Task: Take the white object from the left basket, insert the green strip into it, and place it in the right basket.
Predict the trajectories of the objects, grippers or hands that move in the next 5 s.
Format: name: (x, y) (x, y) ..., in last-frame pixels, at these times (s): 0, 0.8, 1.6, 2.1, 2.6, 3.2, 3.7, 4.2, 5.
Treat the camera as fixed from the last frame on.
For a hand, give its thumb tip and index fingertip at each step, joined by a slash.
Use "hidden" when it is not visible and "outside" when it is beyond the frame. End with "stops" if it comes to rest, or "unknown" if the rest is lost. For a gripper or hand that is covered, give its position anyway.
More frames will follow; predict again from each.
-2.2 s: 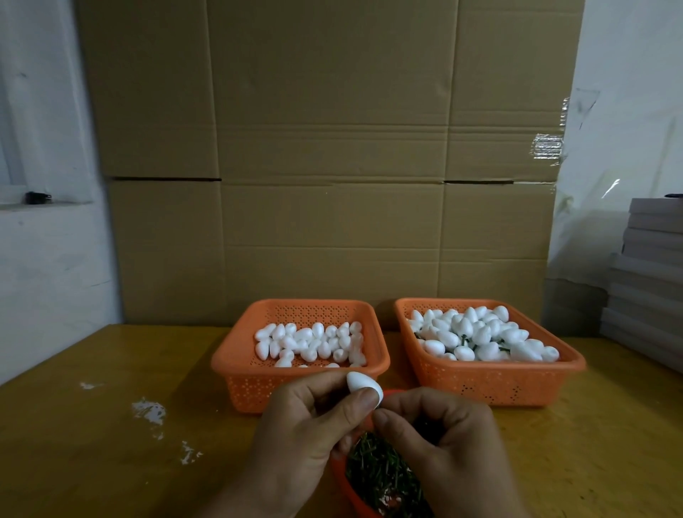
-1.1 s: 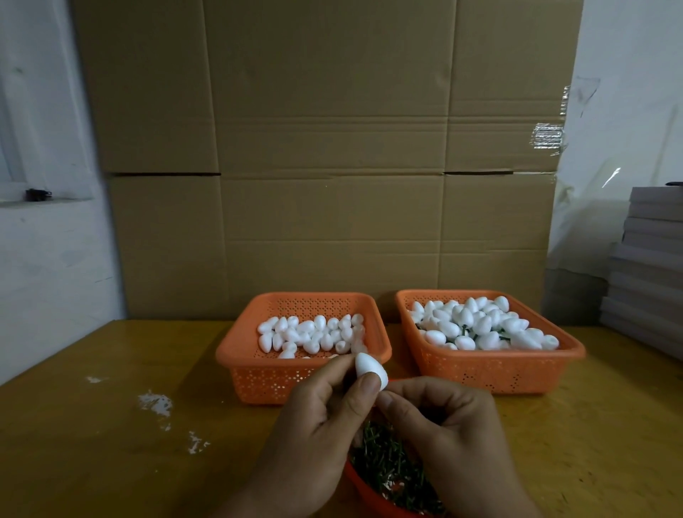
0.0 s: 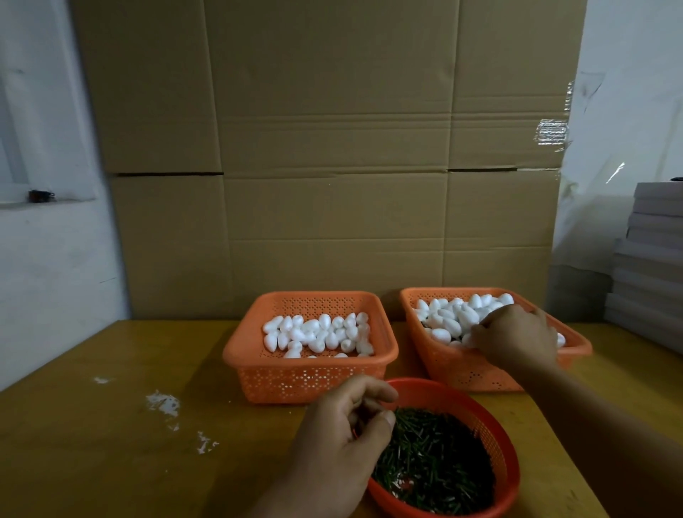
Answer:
white foam bud: hidden hidden hidden hidden hidden (351, 349) (380, 401) (384, 405) (380, 398)
left hand: (393, 415)/(404, 396) (357, 365)/(344, 424) (301, 353)/(293, 333) unknown
right hand: (466, 336)/(481, 339) (440, 364)/(419, 357) (413, 402)/(402, 395) (407, 410)/(398, 402) (409, 412)/(401, 400) (413, 431)/(398, 417) (398, 446)/(399, 437) (410, 468)/(409, 453) (409, 438)/(411, 431)

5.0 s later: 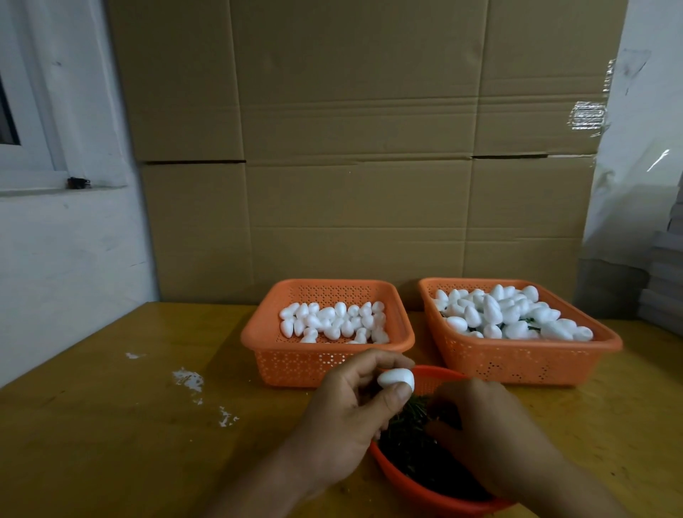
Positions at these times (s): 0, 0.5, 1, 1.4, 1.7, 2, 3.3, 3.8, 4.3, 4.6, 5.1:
white foam bud: (396, 380) (375, 360) (381, 370) (383, 375) (385, 379) (386, 383) (386, 361) (417, 342) (513, 297) (520, 303) hidden
short green strip: hidden (413, 365) (400, 374) (399, 378) (400, 383) hidden hidden hidden hidden hidden hidden
left hand: (408, 390)/(417, 370) (370, 342)/(388, 364) (374, 343)/(392, 385) (382, 350)/(393, 385) (385, 353)/(392, 387) (390, 356)/(391, 392) (405, 367)/(405, 383) (407, 370)/(401, 335) (406, 386)/(406, 366) (413, 392)/(415, 377) (431, 387)/(428, 372)
right hand: (423, 422)/(426, 416) (422, 379)/(414, 377) (411, 384)/(399, 378) (406, 390)/(393, 377) (399, 399)/(396, 392) (399, 402)/(393, 394) (396, 388)/(396, 392) (421, 366)/(420, 368) (520, 308)/(519, 327) (521, 314)/(527, 338) (513, 311)/(513, 326)

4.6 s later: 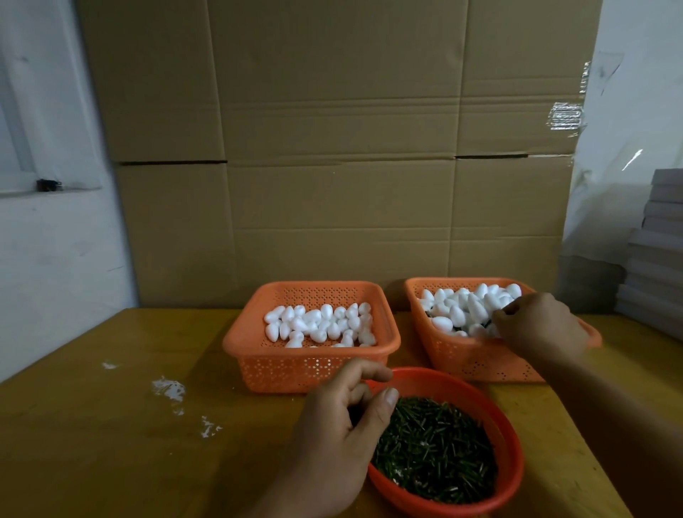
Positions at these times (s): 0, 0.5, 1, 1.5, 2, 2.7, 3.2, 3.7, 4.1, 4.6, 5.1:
white foam bud: hidden hidden hidden hidden hidden (313, 304) (371, 335) (403, 399) (388, 377) (386, 379) (390, 385)
left hand: (397, 397)/(399, 381) (415, 392)/(413, 376) (343, 335)/(354, 335) (292, 324)/(289, 329) (300, 342)/(301, 337) (304, 301)/(321, 295) (376, 338)/(386, 330) (411, 424)/(421, 388) (399, 372)/(398, 373) (391, 370)/(394, 383) (395, 374)/(399, 384)
right hand: (505, 313)/(510, 337) (497, 310)/(497, 325) (479, 310)/(472, 301) (416, 378)/(406, 384) (409, 390)/(401, 393) (399, 449)/(399, 445) (393, 440)/(393, 452) (396, 447)/(387, 415) (391, 439)/(393, 429) (406, 440)/(408, 437) (425, 423)/(419, 423)

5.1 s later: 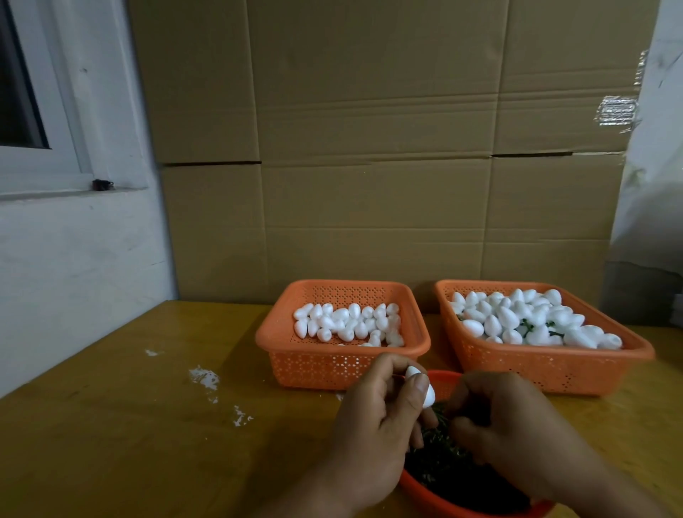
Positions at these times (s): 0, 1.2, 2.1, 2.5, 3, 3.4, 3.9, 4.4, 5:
white foam bud: (422, 387) (399, 376) (408, 383) (414, 374) (412, 371) (415, 369) (499, 318) (545, 299) (543, 314)
left hand: (427, 376)/(431, 387) (397, 352)/(415, 381) (412, 357)/(416, 389) (427, 366)/(430, 385) (426, 366)/(429, 390) (417, 359)/(425, 387) (409, 367)/(428, 394) (417, 373)/(430, 410) (417, 377)/(431, 409)
right hand: (457, 428)/(450, 427) (450, 379)/(451, 378) (421, 404)/(425, 405) (424, 396)/(419, 403) (419, 401)/(410, 403) (415, 394)/(416, 404) (492, 336)/(492, 345) (555, 309)/(560, 328) (567, 294)/(560, 315)

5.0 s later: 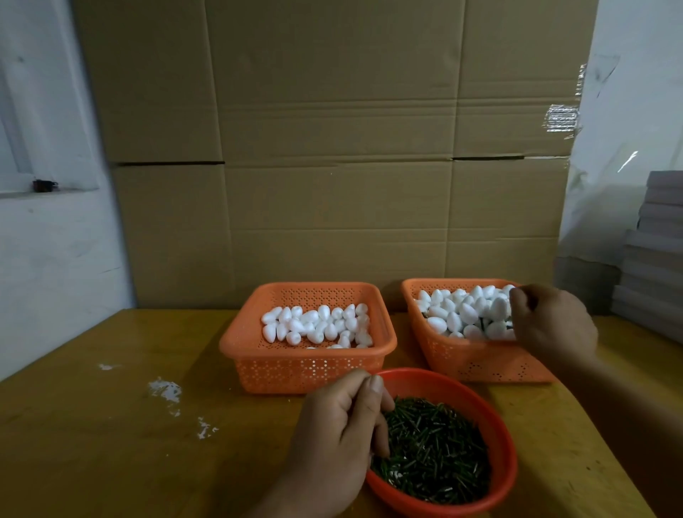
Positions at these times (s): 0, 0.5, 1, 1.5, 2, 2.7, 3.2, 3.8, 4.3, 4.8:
white foam bud: hidden hidden hidden hidden hidden (338, 305) (380, 347) (386, 380) (382, 385) (379, 392)
left hand: (380, 377)/(394, 408) (394, 393)/(376, 404) (303, 313)/(318, 321) (317, 352)/(313, 337) (332, 355)/(325, 321) (338, 314)/(341, 298) (383, 345)/(395, 340) (398, 387)/(401, 379) (385, 381)/(396, 364) (387, 372)/(385, 375)
right hand: (520, 290)/(514, 310) (488, 310)/(491, 286) (482, 337)/(472, 315) (467, 352)/(457, 325) (461, 365)/(446, 328) (441, 370)/(427, 348) (417, 436)/(398, 419) (408, 446)/(410, 429) (412, 443)/(409, 431) (403, 424)/(428, 429)

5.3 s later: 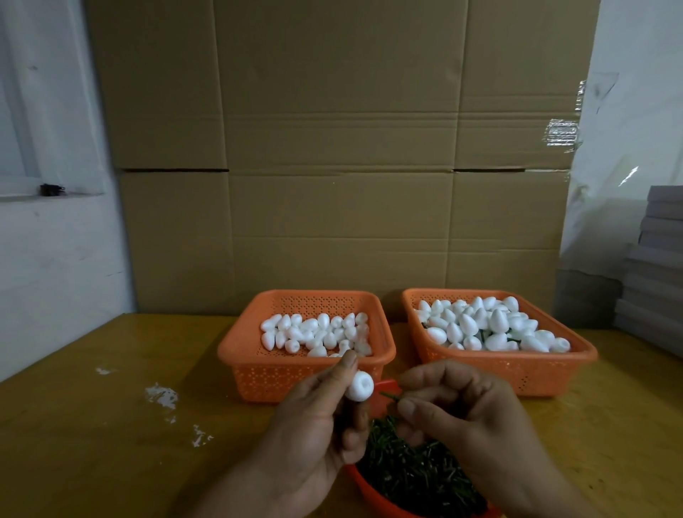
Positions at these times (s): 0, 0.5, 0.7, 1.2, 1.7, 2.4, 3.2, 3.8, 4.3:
white foam bud: (359, 386) (358, 389) (360, 392) (368, 403) (376, 386) (374, 381) (495, 312) (489, 326) hidden
left hand: (363, 361)/(366, 392) (366, 359)/(368, 400) (367, 361)/(366, 404) (380, 376)/(369, 412) (392, 378)/(390, 395) (384, 381)/(395, 376) (385, 392)/(392, 382) (387, 397)/(389, 410) (349, 344)/(343, 382)
right hand: (405, 420)/(399, 400) (394, 404)/(381, 398) (395, 407)/(382, 394) (382, 424)/(376, 409) (385, 418)/(380, 408) (377, 414)/(376, 417) (496, 325)/(492, 326) (495, 333)/(494, 347) (461, 350)/(450, 337)

